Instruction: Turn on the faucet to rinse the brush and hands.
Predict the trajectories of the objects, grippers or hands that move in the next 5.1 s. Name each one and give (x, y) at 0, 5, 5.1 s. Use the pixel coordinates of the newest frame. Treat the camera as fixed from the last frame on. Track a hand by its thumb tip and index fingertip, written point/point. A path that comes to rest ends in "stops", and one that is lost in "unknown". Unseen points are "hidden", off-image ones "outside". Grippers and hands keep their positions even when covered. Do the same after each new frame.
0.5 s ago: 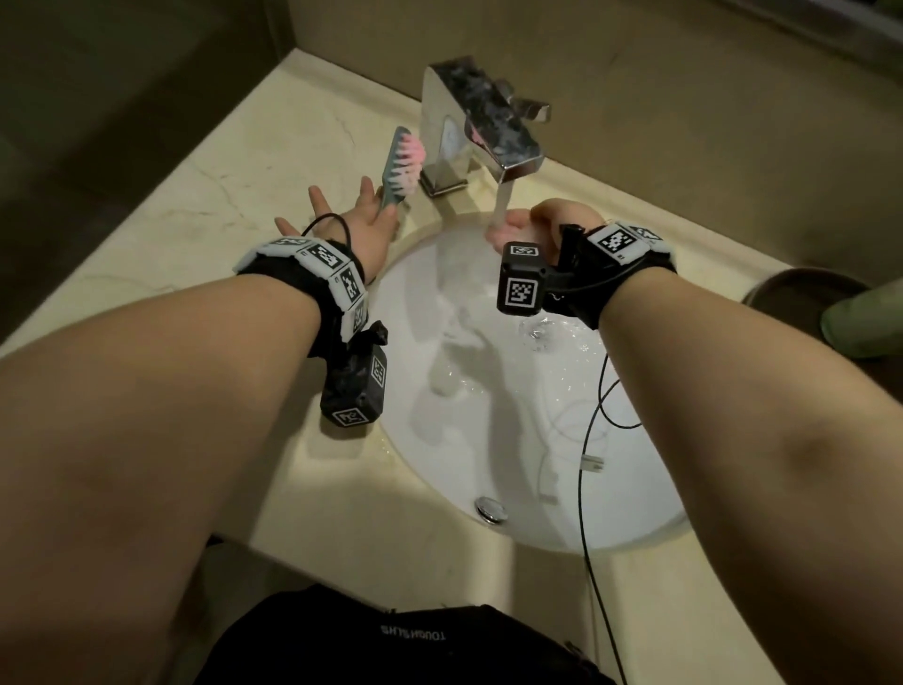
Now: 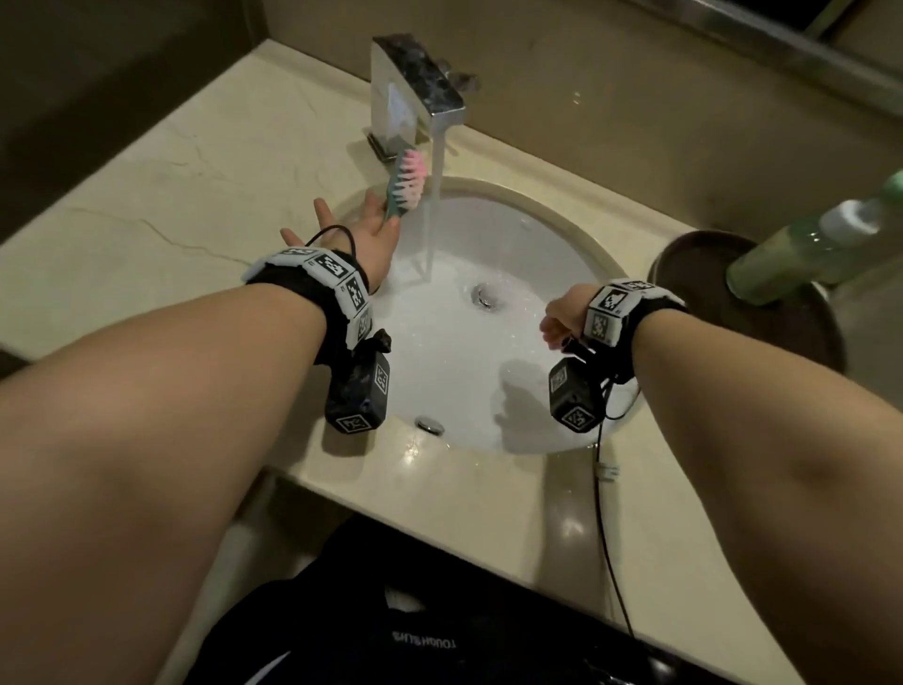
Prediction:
green brush with pink bristles: (404, 192) (360, 138) (359, 141)
left hand: (395, 218)/(385, 199) (352, 159)/(343, 148) (350, 161)/(341, 152)

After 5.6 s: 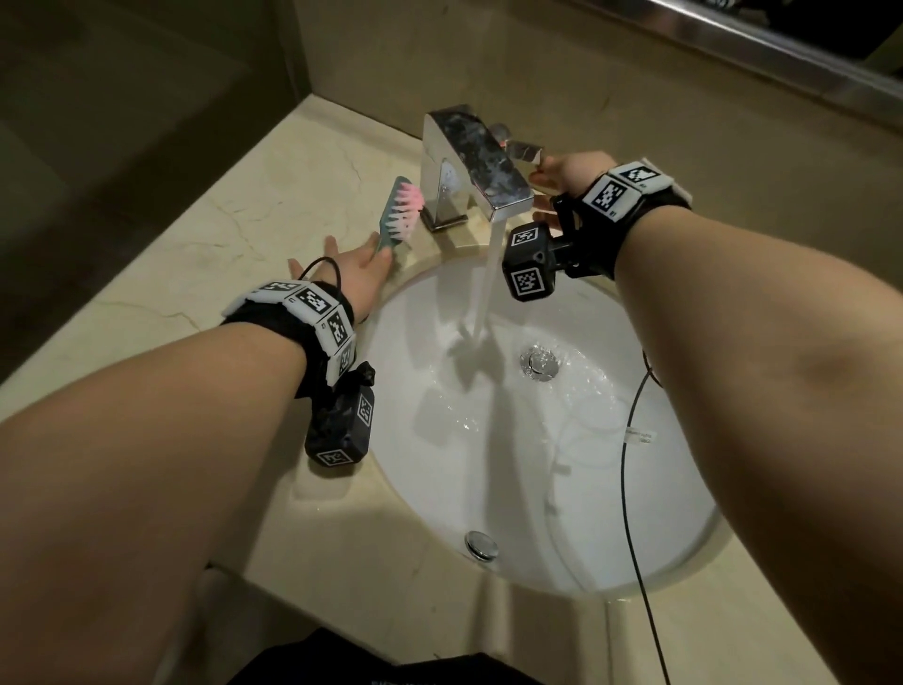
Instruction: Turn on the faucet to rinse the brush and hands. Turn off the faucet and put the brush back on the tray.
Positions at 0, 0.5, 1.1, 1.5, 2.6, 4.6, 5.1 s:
green brush with pink bristles: (397, 223) (375, 217) (446, 207) (545, 159) (854, 82) hidden (803, 414)
left hand: (380, 249)/(375, 249) (362, 263)/(373, 267) (423, 243)/(425, 245) (507, 270)/(488, 242) (575, 265)/(594, 153) (764, 357)/(726, 288) (768, 355)/(725, 283)

